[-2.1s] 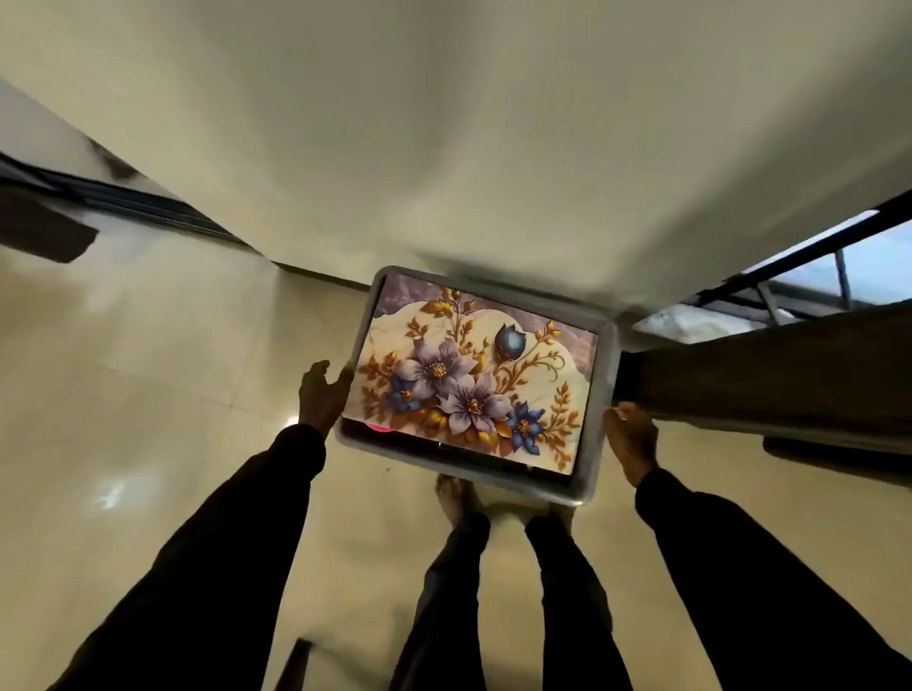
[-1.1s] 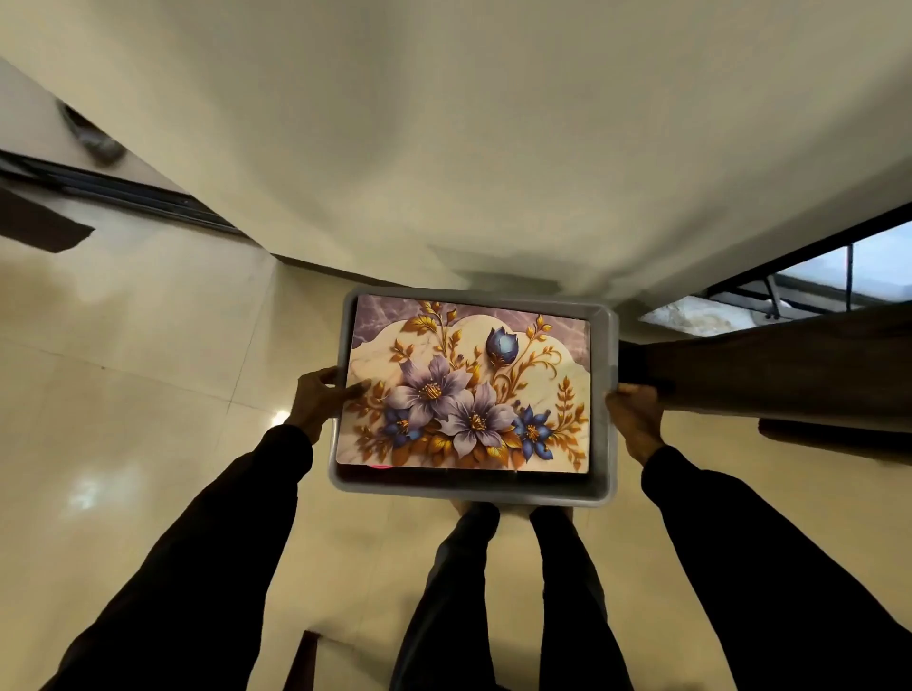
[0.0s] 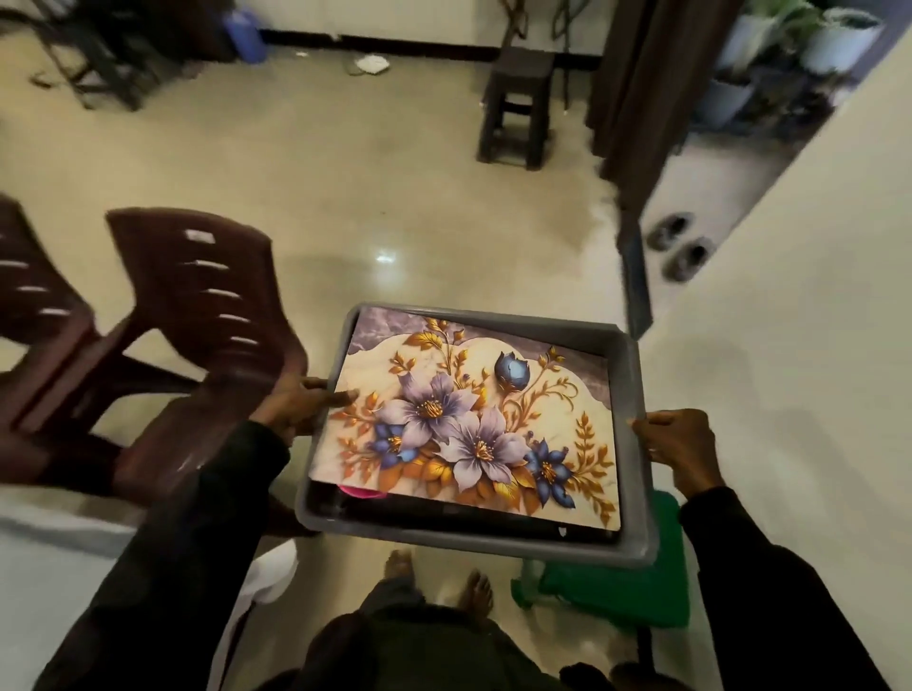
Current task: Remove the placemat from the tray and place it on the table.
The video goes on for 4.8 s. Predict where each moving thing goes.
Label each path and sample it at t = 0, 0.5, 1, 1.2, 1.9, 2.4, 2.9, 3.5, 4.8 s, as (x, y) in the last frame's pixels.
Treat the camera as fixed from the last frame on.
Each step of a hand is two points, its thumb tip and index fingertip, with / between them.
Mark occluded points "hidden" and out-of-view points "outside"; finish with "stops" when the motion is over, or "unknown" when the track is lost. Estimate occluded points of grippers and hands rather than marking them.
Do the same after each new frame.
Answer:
grey plastic tray: (479, 430) (252, 512) outside outside outside outside outside outside outside
floral placemat: (473, 412) (225, 496) outside outside outside outside outside outside outside
left hand: (360, 402)/(350, 396) (32, 594)/(38, 603) outside outside outside outside outside outside outside
right hand: (625, 424)/(632, 430) (372, 391)/(384, 391) (76, 489)/(96, 493) outside outside outside outside outside outside

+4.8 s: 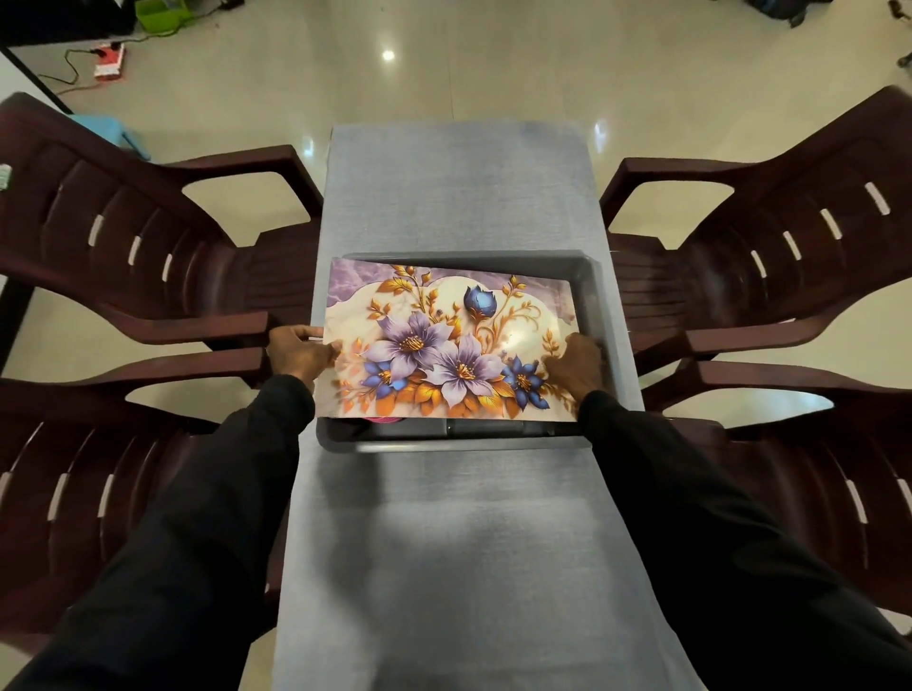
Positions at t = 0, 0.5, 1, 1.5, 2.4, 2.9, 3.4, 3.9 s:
floral placemat: (449, 339) (408, 356) (418, 391) (440, 486) (474, 583) (474, 571) (508, 559) (545, 554)
left hand: (341, 346)/(325, 339) (286, 386)/(273, 379) (260, 444)/(252, 434) (263, 567)/(258, 550) (342, 690)/(326, 668) outside/(406, 642) outside outside/(524, 688)
right hand: (546, 358)/(557, 355) (518, 346)/(535, 341) (538, 381)/(546, 379) (573, 523)/(580, 524) (621, 637)/(628, 633) (513, 677)/(561, 623) (575, 635)/(572, 589) (599, 677)/(606, 627)

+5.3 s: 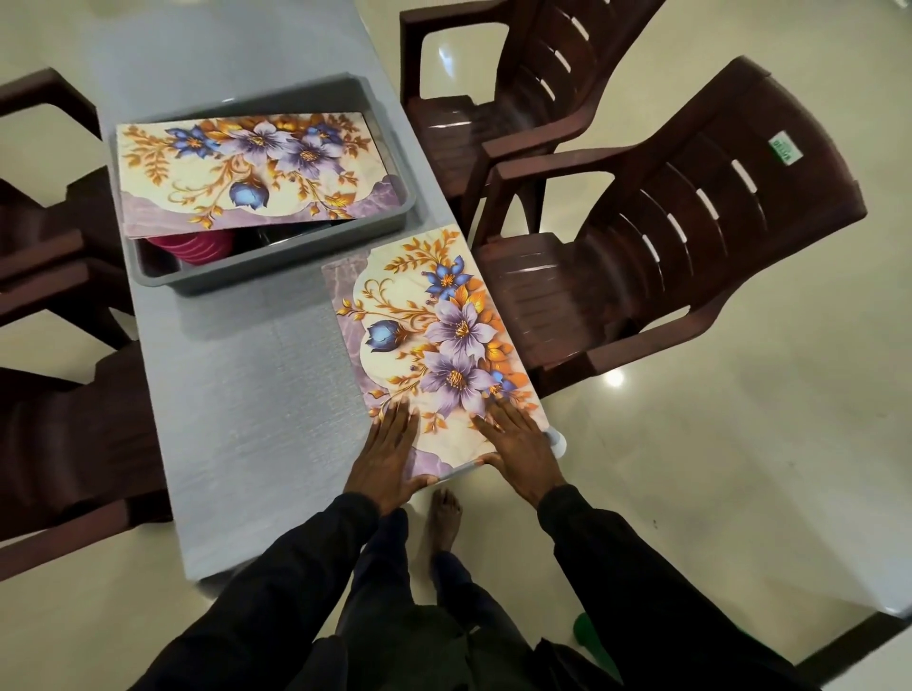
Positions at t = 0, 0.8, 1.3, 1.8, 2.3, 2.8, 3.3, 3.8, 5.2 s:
floral placemat: (252, 171) (252, 171) (252, 171) (255, 171) (246, 185) (198, 214) (211, 244) (260, 346) (282, 429)
left hand: (440, 474)/(412, 420) (417, 450)/(386, 394) (218, 317)/(209, 304) (124, 200)/(126, 206) (126, 196)/(109, 192) (71, 248)/(55, 247) (65, 303)/(55, 307) (122, 429)/(108, 430) (193, 501)/(179, 471)
right hand: (479, 466)/(477, 419) (466, 444)/(474, 407) (377, 276)/(370, 270) (336, 172)/(331, 173) (313, 167)/(322, 161) (307, 164)/(315, 173) (312, 177)/(316, 173) (377, 279)/(382, 272) (288, 462)/(312, 408)

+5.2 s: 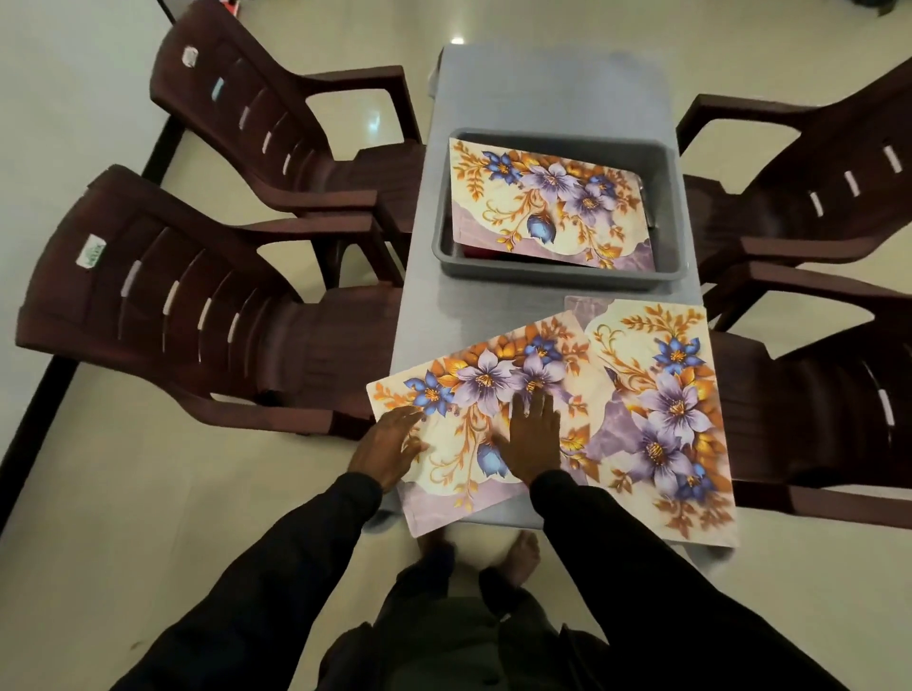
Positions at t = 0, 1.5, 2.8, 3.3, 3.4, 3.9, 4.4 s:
floral placemat: (492, 420) (473, 393) (471, 394) (470, 396) (469, 399) (463, 416) (463, 416)
left hand: (422, 446)/(417, 417) (411, 515)/(423, 457) (411, 511)/(418, 456) (413, 508)/(421, 453) (421, 481)/(423, 441) (442, 273)/(439, 267) (473, 208)/(457, 205)
right hand: (486, 450)/(518, 414) (473, 531)/(474, 458) (471, 540)/(474, 468) (466, 532)/(472, 460) (472, 500)/(484, 451) (594, 307)/(583, 312) (640, 238)/(625, 239)

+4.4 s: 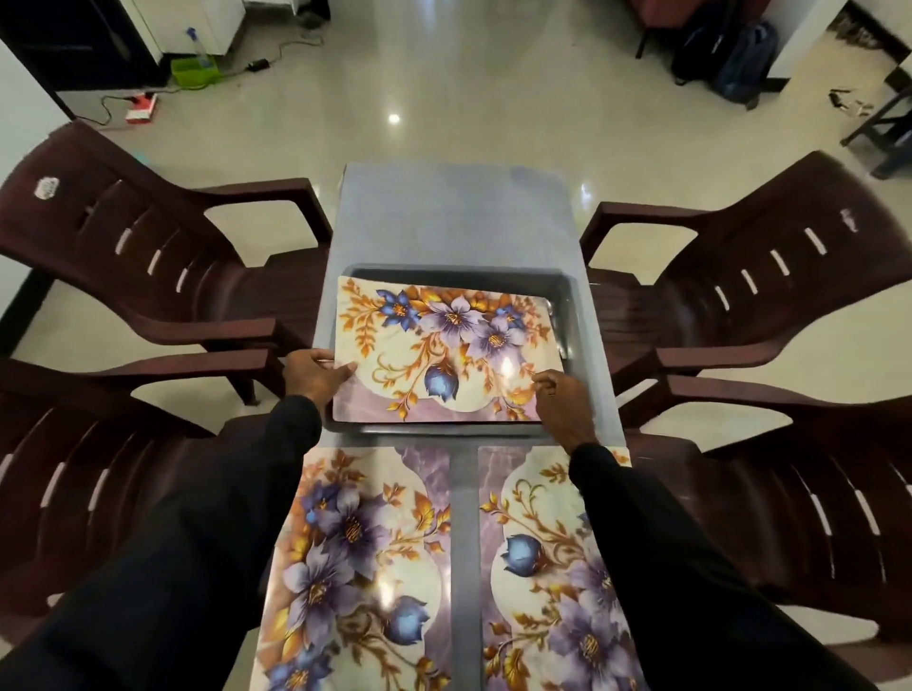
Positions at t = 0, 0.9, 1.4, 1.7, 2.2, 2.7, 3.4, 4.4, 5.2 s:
floral placemat: (447, 352) (346, 418) (159, 565) outside outside outside outside outside (59, 54)
left hand: (356, 369)/(339, 363) (220, 484)/(211, 468) outside outside outside outside outside outside (28, 18)/(38, 25)
right hand: (546, 390)/(532, 388) (451, 362)/(465, 361) (273, 450)/(284, 444) (60, 563)/(68, 554) outside outside outside outside (81, 49)/(93, 63)

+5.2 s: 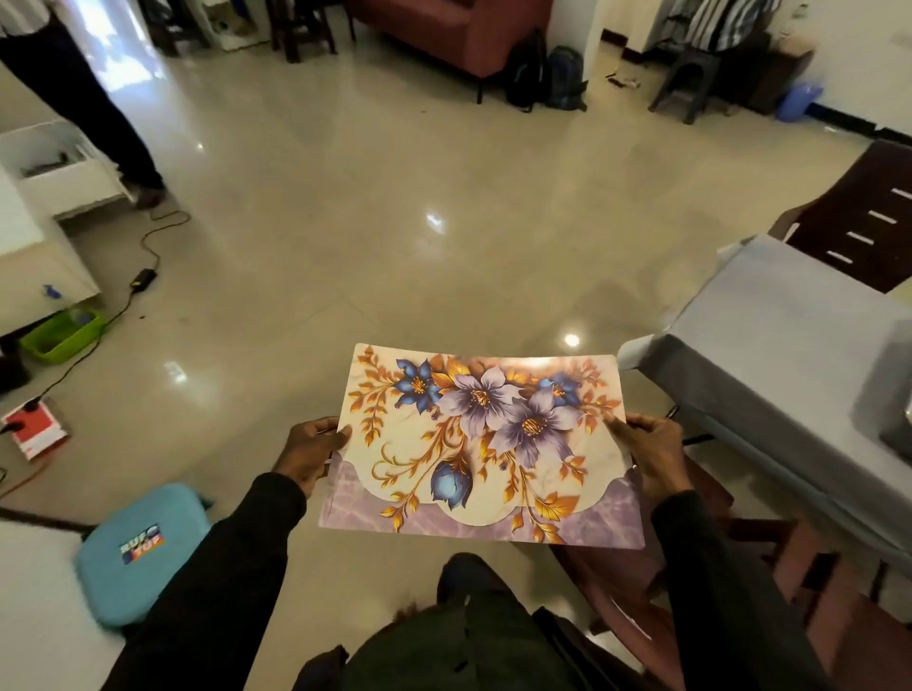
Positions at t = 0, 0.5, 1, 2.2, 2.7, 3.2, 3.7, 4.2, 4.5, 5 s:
floral placemat: (483, 445) (515, 336) (582, 285) (716, 270) (754, 287) (775, 297) (781, 318) (758, 330) (759, 336) (768, 345)
left hand: (352, 431)/(355, 428) (420, 303)/(422, 305) (509, 242)/(509, 246) (697, 221)/(695, 226) (754, 238)/(752, 243) (799, 255)/(800, 258) (756, 286)/(781, 296) (717, 301)/(764, 320) (728, 306)/(768, 322) (684, 280)/(715, 307)
right hand: (604, 416)/(604, 422) (614, 337)/(615, 346) (672, 306)/(673, 312) (760, 318)/(761, 325) (774, 341)/(773, 340) (745, 327)/(784, 346) (711, 306)/(731, 332) (676, 295)/(694, 317) (658, 297)/(690, 313) (659, 310)/(688, 321)

